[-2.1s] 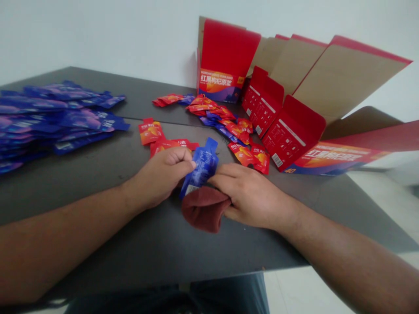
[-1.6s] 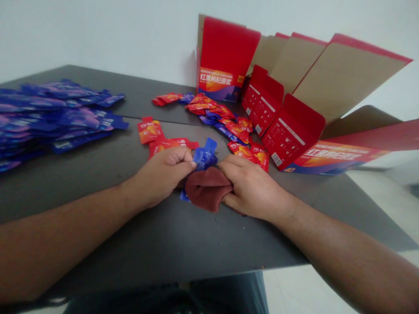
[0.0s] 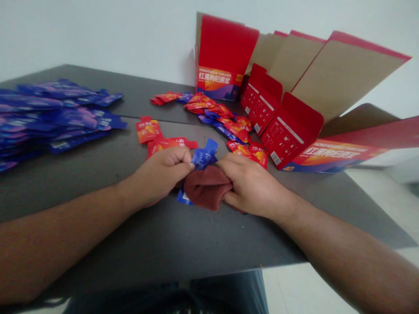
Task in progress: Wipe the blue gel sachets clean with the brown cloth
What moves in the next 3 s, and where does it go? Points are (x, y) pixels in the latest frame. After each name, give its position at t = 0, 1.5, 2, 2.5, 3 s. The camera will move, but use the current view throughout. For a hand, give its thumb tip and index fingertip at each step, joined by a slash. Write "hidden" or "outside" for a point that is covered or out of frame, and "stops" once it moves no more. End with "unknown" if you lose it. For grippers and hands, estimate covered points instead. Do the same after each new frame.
brown cloth: (207, 187) (204, 185) (192, 225) (208, 182) (216, 168)
blue gel sachet: (201, 162) (202, 160) (199, 170) (201, 161) (195, 191)
right hand: (218, 186)/(213, 179) (213, 189)/(212, 183) (200, 210)/(197, 200) (216, 184)/(213, 177) (225, 173)/(223, 169)

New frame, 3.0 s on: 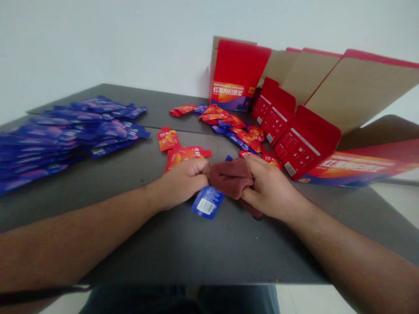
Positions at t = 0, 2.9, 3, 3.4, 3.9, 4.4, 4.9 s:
brown cloth: (230, 177) (233, 181) (230, 183) (220, 193) (219, 194) stops
blue gel sachet: (210, 198) (120, 132) hidden hidden hidden hidden hidden
blue gel sachet: (239, 142) (239, 142) (239, 142) (239, 142) (239, 142) (234, 153) (235, 162)
left hand: (213, 180)/(207, 182) (118, 123)/(120, 120) (143, 131)/(145, 129) (209, 145)/(211, 142) (234, 140)/(233, 140) (219, 151)/(213, 150) (219, 137)/(223, 129)
right hand: (239, 182)/(237, 177) (239, 186)/(221, 174) unknown

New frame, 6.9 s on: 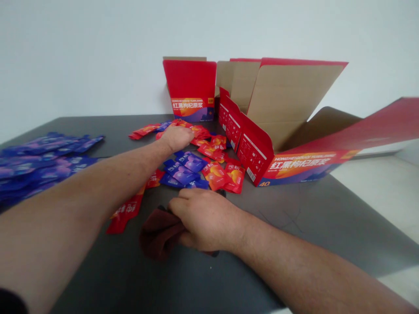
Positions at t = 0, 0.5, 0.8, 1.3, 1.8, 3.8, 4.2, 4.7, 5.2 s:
brown cloth: (161, 233) (162, 231) (163, 229) (162, 230) (160, 232) (161, 230) (162, 231) (200, 175) (204, 166)
blue gel sachet: hidden (178, 150) (172, 160) (175, 168) hidden hidden hidden hidden (174, 161)
blue gel sachet: hidden (222, 139) (222, 139) (222, 139) (222, 139) (212, 143) (214, 136) (158, 159) (158, 170)
bunch of red gel sachets: hidden (211, 154) (211, 154) (211, 154) (227, 161) (175, 140) stops
left hand: (189, 140)/(189, 140) (175, 147)/(173, 147) (159, 162)/(157, 163) (164, 164)/(167, 161) (228, 164)/(233, 156) (218, 140)/(215, 135) (214, 137)/(214, 127) (158, 157)/(162, 144) (162, 150)/(166, 144)
right hand: (174, 234)/(177, 219) (175, 233)/(176, 217) (176, 231)/(176, 217) (176, 232)/(176, 217) (172, 234)/(175, 218) (173, 232)/(176, 215) (174, 233)/(176, 218) (183, 179)/(183, 165) (193, 166)/(197, 155)

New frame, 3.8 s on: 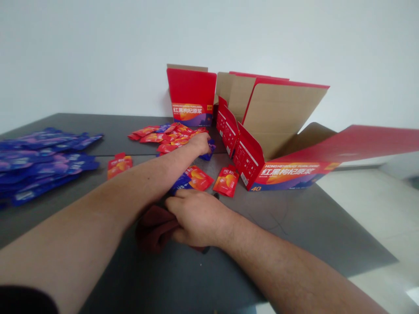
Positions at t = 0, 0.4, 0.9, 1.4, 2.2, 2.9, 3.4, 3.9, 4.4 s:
brown cloth: (156, 229) (157, 229) (196, 178) (201, 170) (194, 178) (192, 179) (201, 170) (212, 163) (208, 167)
blue gel sachet: (209, 148) (211, 142) (157, 161) (155, 172) stops
blue gel sachet: (164, 128) (164, 128) (164, 128) (164, 128) (165, 126) (163, 125) (164, 128) (165, 214) (165, 214)
left hand: (215, 146)/(212, 140) (212, 143)/(211, 134) (157, 159)/(162, 146) (161, 152)/(165, 147) (169, 134)/(164, 124) (165, 124)/(161, 122) (165, 127)/(163, 127) (166, 152)/(172, 151) (174, 138)/(172, 132)
right hand: (168, 231)/(171, 215) (168, 232)/(171, 218) (181, 181)/(182, 168) (190, 170)/(195, 159) (192, 183)/(188, 179) (189, 183)/(187, 181) (191, 165)/(196, 164) (202, 153)/(207, 149) (198, 157)/(203, 154)

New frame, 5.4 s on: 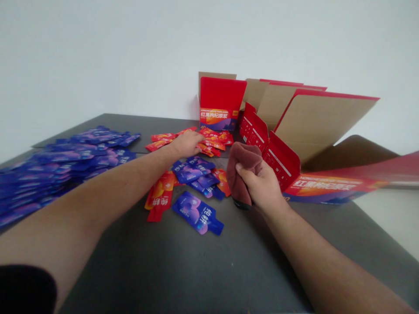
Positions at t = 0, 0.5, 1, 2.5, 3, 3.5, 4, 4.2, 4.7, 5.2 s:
brown cloth: (242, 172) (242, 170) (239, 172) (238, 172) (239, 172) (239, 172) (242, 169) (242, 169) (248, 165) (242, 170)
red gel sachet: (161, 194) (161, 194) (152, 194) (179, 145) hidden hidden hidden hidden hidden hidden
red gel sachet: (159, 166) (159, 166) (161, 165) (186, 130) hidden hidden hidden hidden hidden hidden
red gel sachet: (174, 179) (174, 179) (174, 179) (174, 179) (174, 179) (169, 182) (146, 175) (176, 146) hidden hidden
left hand: (201, 149)/(205, 142) (165, 176)/(162, 162) (166, 187)/(162, 169) (184, 134)/(181, 134) (202, 129)/(196, 125) (173, 188)/(173, 176) (151, 171)/(147, 169) (179, 143)/(174, 144) (195, 155)/(193, 148) (220, 183)/(218, 169)
right hand: (235, 164)/(237, 159) (235, 164)/(237, 158) (232, 168)/(234, 161) (232, 167)/(233, 161) (234, 167)/(234, 160) (232, 167)/(234, 160) (235, 163)/(237, 156) (236, 163)/(237, 156) (242, 159)/(243, 154) (236, 163)/(238, 156)

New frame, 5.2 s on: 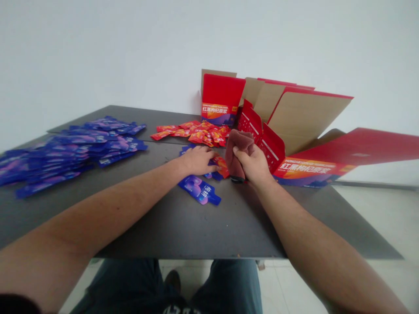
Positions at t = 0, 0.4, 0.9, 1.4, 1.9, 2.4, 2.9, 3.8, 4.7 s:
brown cloth: (238, 154) (224, 167) (231, 160) (230, 162) (229, 162) (207, 176) (202, 174) (207, 176) (194, 173)
blue gel sachet: (202, 175) (199, 180) (195, 185) (194, 185) (194, 185) hidden hidden hidden hidden
blue gel sachet: (202, 169) (198, 173) (193, 178) (191, 177) (191, 177) hidden hidden hidden hidden
blue gel sachet: (200, 156) (197, 160) (194, 166) (192, 161) (192, 161) hidden hidden hidden hidden
blue gel sachet: hidden hidden hidden (173, 171) (161, 165) (185, 181) (182, 181) (185, 184) (185, 191)
left hand: (219, 167)/(217, 156) (207, 175)/(207, 165) (190, 173)/(199, 161) (182, 167)/(185, 154) (165, 152)/(163, 155) (188, 157)/(186, 163) (182, 159)/(181, 166) (185, 164)/(183, 172) (188, 171)/(182, 173)
right hand: (233, 147)/(235, 143) (219, 162)/(219, 158) (225, 155)/(227, 153) (224, 157)/(227, 154) (221, 158)/(225, 155) (196, 170)/(197, 165) (192, 170)/(194, 169) (195, 170)/(199, 169) (193, 176)/(192, 169)

